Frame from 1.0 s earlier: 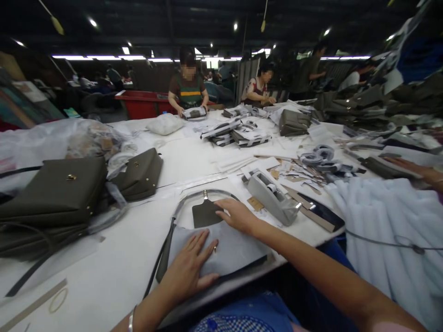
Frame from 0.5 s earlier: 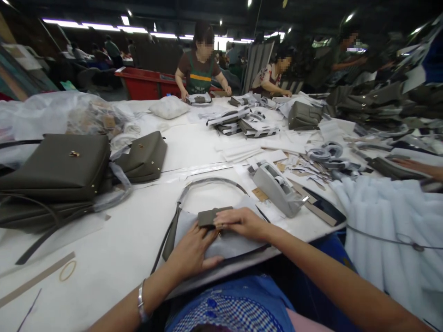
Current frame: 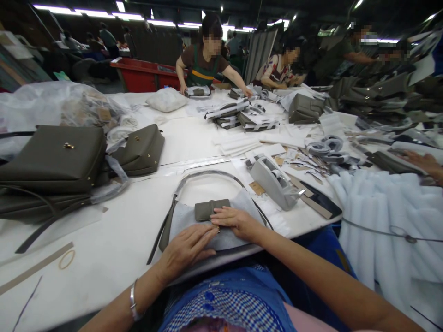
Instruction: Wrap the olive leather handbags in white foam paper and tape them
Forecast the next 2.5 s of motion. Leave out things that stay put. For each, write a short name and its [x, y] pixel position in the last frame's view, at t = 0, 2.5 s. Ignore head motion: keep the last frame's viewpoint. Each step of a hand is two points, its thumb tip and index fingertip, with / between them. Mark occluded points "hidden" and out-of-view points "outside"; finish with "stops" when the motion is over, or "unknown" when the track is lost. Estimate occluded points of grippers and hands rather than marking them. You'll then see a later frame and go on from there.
left hand: [211, 251]/[216, 232] [215, 248]/[226, 235]
right hand: [229, 222]/[211, 223] [283, 162]/[286, 135]

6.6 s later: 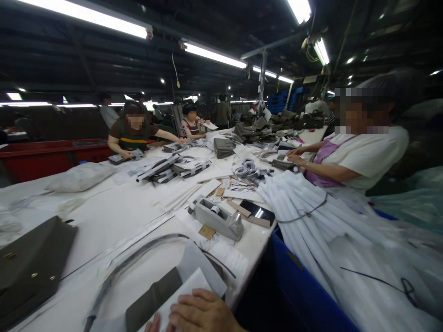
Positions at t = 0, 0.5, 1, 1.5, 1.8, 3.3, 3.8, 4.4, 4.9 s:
olive leather handbag: [170, 304] [170, 304] [170, 304] [170, 304] [170, 304] [170, 304] [170, 304] outside outside
thin translucent wrapping sheet: [186, 281] [186, 281] [186, 281] [186, 281] [186, 281] [186, 281] [186, 281] [131, 314] [132, 314]
flat white foam pad: [181, 301] [175, 309] [167, 319] [160, 328] [158, 328] hidden hidden [124, 331] [127, 329]
long white foam stick: hidden hidden hidden hidden hidden hidden [393, 240] [243, 294] outside
right hand: outside/[172, 323] [247, 256]/[237, 250] [232, 242]/[224, 240] [215, 261]/[213, 251] [203, 272]/[207, 249] [299, 214]/[293, 208] [404, 245]/[390, 235] [281, 322]/[259, 297] outside

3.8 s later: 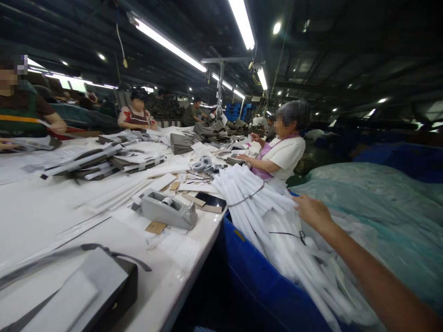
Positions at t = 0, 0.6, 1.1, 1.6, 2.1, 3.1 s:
olive leather handbag: [83, 300] outside outside outside outside outside
thin translucent wrapping sheet: [87, 286] outside outside outside outside outside
long white foam stick: [292, 205] [187, 269] outside outside outside hidden
right hand: [296, 206]/[291, 202] [219, 280]/[202, 266] outside outside [132, 292]/[124, 291] [104, 314]/[73, 319]

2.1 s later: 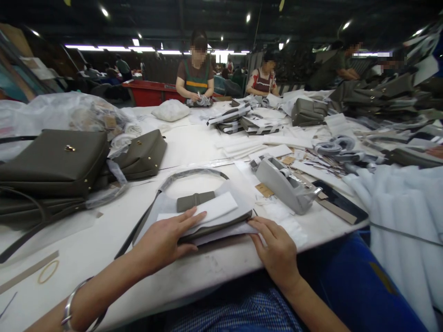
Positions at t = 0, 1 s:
left hand: [190, 246]/[204, 213] [185, 235]/[205, 220]
right hand: [253, 228]/[248, 223] [233, 225]/[222, 214]

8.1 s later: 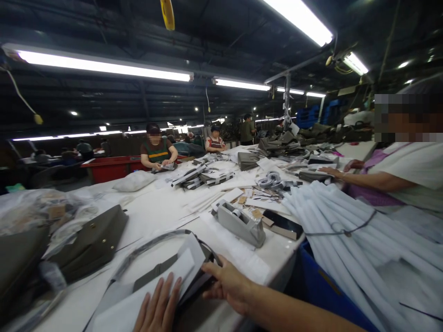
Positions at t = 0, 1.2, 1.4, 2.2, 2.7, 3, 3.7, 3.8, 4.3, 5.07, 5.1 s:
olive leather handbag: [156, 290] [144, 294] [143, 294] [141, 292] [144, 285] [146, 285] [164, 284] [165, 285] [160, 291] stops
thin translucent wrapping sheet: [152, 290] [132, 295] [133, 295] [132, 293] [138, 286] [143, 286] [164, 282] [165, 282] [160, 292] stops
flat white foam pad: [149, 295] [130, 295] [131, 293] [129, 292] [135, 284] [144, 279] [163, 278] [165, 280] [166, 291] [159, 294] [159, 295]
long white foam stick: hidden [181, 272] [178, 271] [176, 270] [176, 267] [183, 265] [196, 278] hidden hidden hidden hidden
thin white paper strip: hidden [233, 247] [234, 249] [219, 274] [215, 302] [212, 306] [212, 310] [209, 305] [199, 237] [186, 236] [185, 236]
left hand: [173, 309]/[178, 282] [155, 303]/[159, 276] [157, 302]/[158, 274] [157, 298]/[158, 270] [161, 289]/[164, 263] [166, 285]/[174, 258] [184, 290]/[194, 265] [186, 294]/[197, 269] [184, 305]/[198, 279] [176, 307]/[193, 281] [176, 307]/[193, 281]
right hand: [204, 264]/[203, 258] [239, 254]/[235, 253] [237, 247]/[234, 251] [209, 269]/[207, 256] [188, 291]/[186, 266] [191, 290]/[187, 270] outside/[201, 308] [202, 330]/[205, 316] [186, 244]/[193, 233] [182, 235]/[188, 234] [183, 237]/[187, 236]

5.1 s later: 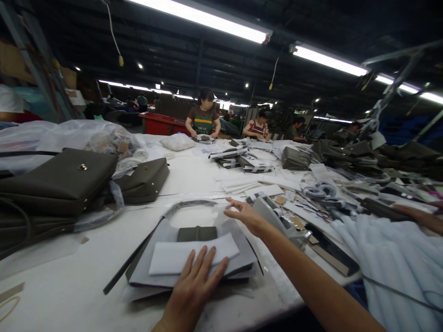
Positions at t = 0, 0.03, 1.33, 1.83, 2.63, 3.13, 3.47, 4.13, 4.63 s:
flat white foam pad: [194, 255] [194, 255] [194, 257] [195, 257] [197, 244] stops
thin white paper strip: [225, 214] [225, 214] [223, 240] [223, 247] [233, 247] [233, 245] [239, 249] [233, 252] [232, 255]
thin white paper strip: [251, 307] [251, 307] [251, 307] [251, 307] [247, 281] outside outside stops
left hand: [207, 274]/[227, 260] [207, 274]/[227, 260] [214, 275]/[231, 263] [212, 275]/[233, 264] [201, 264]/[227, 249] [203, 265]/[228, 250] [210, 265]/[229, 255] [217, 268]/[228, 256] [213, 267]/[227, 255]
right hand: [223, 212]/[226, 212] [225, 214]/[226, 214] [220, 240]/[211, 229] [217, 236]/[215, 236] [248, 285]/[245, 276] [250, 330]/outside [261, 268]/[252, 260] [222, 231]/[218, 231] [237, 265]/[226, 257]

